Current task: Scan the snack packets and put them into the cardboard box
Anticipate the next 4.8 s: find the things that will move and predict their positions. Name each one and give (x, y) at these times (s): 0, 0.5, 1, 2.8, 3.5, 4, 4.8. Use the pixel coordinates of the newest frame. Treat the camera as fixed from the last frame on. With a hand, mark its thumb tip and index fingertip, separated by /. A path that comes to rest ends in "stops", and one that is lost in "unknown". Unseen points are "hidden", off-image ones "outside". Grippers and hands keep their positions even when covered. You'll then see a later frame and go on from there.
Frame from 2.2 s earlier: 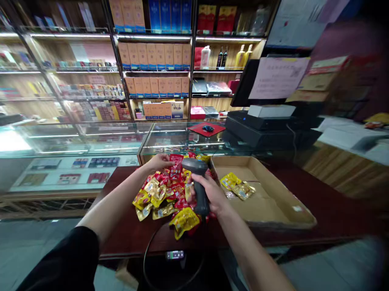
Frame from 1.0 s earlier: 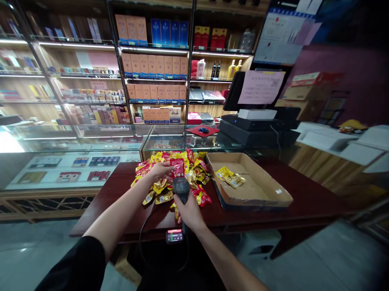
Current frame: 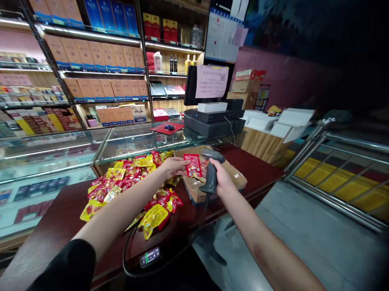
handheld barcode scanner: (211, 168) (214, 162) (160, 175) (148, 206) (147, 211) (154, 202) (209, 168)
red snack packet: (193, 166) (209, 180) stops
gold snack packet: hidden hidden hidden (138, 173) (140, 182) (142, 178) (194, 168)
left hand: (193, 162)/(187, 162) (192, 160)/(188, 159) (126, 179)/(126, 178) (141, 174)/(137, 172) (140, 180)/(138, 176) (142, 180)/(138, 182) (196, 165)/(189, 166)
right hand: (209, 159)/(204, 161) (212, 156)/(209, 157) (155, 168)/(154, 167) (138, 212)/(144, 207) (137, 218)/(143, 214) (147, 199)/(150, 195) (204, 162)/(203, 162)

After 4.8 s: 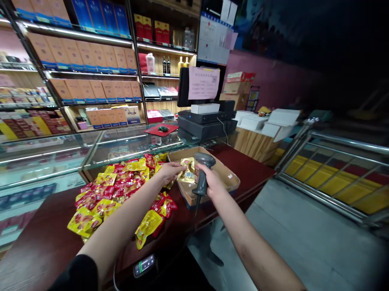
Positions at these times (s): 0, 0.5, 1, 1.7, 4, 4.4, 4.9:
handheld barcode scanner: (202, 171) (207, 169) (166, 177) (144, 185) (136, 204) (167, 181) (212, 171)
gold snack packet: (188, 170) (193, 178) stops
red snack packet: hidden hidden hidden (124, 178) (124, 177) (148, 176) (194, 166)
left hand: (189, 168)/(182, 169) (191, 167)/(185, 168) (133, 178)/(133, 175) (114, 185)/(117, 186) (130, 182)/(120, 186) (150, 180)/(146, 180) (198, 169)/(194, 166)
right hand: (197, 165)/(196, 165) (201, 163)/(202, 163) (158, 172)/(161, 170) (134, 182)/(139, 180) (127, 206)/(131, 203) (159, 173)/(160, 173) (207, 163)/(205, 166)

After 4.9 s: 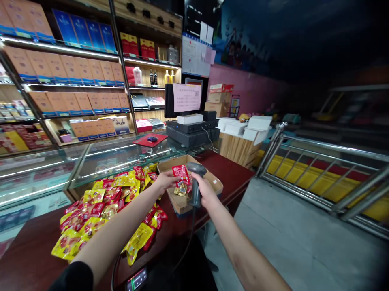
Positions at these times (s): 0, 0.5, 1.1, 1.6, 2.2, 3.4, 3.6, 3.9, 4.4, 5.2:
handheld barcode scanner: (196, 179) (188, 182) (135, 203) (117, 223) (122, 214) (134, 200) (129, 213) (128, 213) (128, 213) (147, 192)
red snack packet: (181, 175) (179, 192) stops
yellow snack packet: hidden hidden (99, 229) (98, 225) (103, 217) (118, 189) (121, 185) (124, 183) (125, 184) (132, 183)
left hand: (184, 178)/(180, 175) (171, 180)/(167, 176) (99, 217)/(104, 209) (106, 233)/(104, 220) (91, 221)/(94, 215) (118, 191)/(112, 191) (120, 185)/(115, 185) (124, 184)/(119, 184) (123, 186)/(117, 183) (130, 183)/(124, 184)
right hand: (191, 172)/(190, 176) (183, 174)/(182, 176) (127, 198)/(128, 195) (107, 219)/(111, 217) (112, 211)/(116, 209) (123, 203)/(128, 200) (118, 216)/(123, 214) (116, 220)/(122, 215) (117, 220)/(122, 216) (139, 192)/(141, 189)

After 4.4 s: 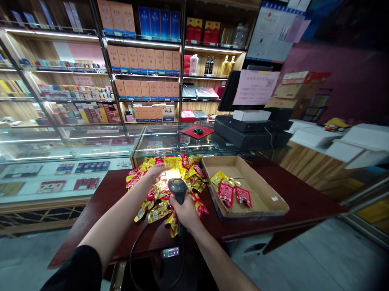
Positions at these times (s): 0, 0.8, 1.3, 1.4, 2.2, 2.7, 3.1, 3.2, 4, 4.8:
handheld barcode scanner: (179, 195) (198, 182) (247, 183) (256, 183) (235, 180) (190, 195) (187, 202) (190, 200) (183, 192) (177, 192)
yellow snack packet: (173, 167) (179, 169) (221, 177) (229, 178) (248, 193) stops
yellow snack packet: (173, 222) (173, 222) (173, 222) (173, 222) (173, 222) (173, 222) (179, 219) (181, 218) (171, 166) (171, 165)
left hand: (173, 168)/(168, 165) (182, 169)/(176, 168) (231, 177)/(227, 175) (240, 178)/(236, 175) (216, 171)/(211, 166) (180, 212)/(182, 205) (180, 226)/(181, 210) (181, 227)/(183, 210) (172, 168)/(165, 169) (171, 166)/(167, 165)
right hand: (171, 197)/(173, 195) (192, 180)/(192, 177) (240, 176)/(238, 176) (250, 177)/(248, 178) (229, 174)/(229, 173) (182, 191)/(184, 187) (179, 197)/(180, 194) (182, 196)/(183, 192) (174, 190)/(177, 191) (169, 194)/(172, 191)

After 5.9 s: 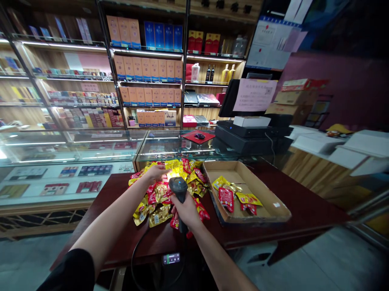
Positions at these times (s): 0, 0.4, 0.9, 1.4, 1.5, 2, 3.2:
handheld barcode scanner: (179, 195) (194, 179) (227, 179) (261, 188) (262, 186) (228, 178) (179, 194)
yellow snack packet: (173, 169) (175, 173) (205, 174) (237, 185) (237, 192) stops
left hand: (174, 172)/(168, 172) (175, 177)/(170, 176) (209, 174)/(202, 174) (237, 180)/(234, 177) (232, 179)/(230, 175) (189, 174)/(189, 170) (151, 193)/(152, 184)
right hand: (172, 195)/(174, 194) (191, 174)/(187, 174) (223, 171)/(222, 172) (257, 179)/(256, 180) (257, 179)/(256, 179) (223, 173)/(222, 171) (172, 190)/(172, 188)

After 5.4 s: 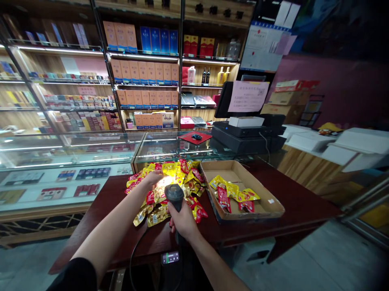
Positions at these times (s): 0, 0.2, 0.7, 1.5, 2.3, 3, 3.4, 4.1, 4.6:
handheld barcode scanner: (175, 200) (177, 200) (188, 186) (254, 184) (230, 180) (189, 190) (193, 193) (197, 196) (196, 192)
yellow snack packet: (170, 172) (169, 172) (172, 177) (241, 181) (223, 182) stops
gold snack packet: hidden hidden hidden hidden (183, 194) (183, 194) (183, 194) (181, 191) (172, 185)
left hand: (172, 176)/(168, 175) (172, 178)/(168, 175) (173, 184)/(167, 182) (236, 178)/(229, 176) (209, 171)/(204, 169) (164, 192)/(163, 190) (181, 193)/(180, 189) (188, 197)/(179, 188) (172, 186)/(170, 185)
right hand: (168, 202)/(172, 204) (170, 200)/(171, 201) (186, 178)/(183, 180) (253, 176)/(248, 178) (229, 171)/(226, 171) (184, 185)/(184, 183) (190, 185)/(189, 184) (196, 187)/(192, 187) (193, 184)/(191, 182)

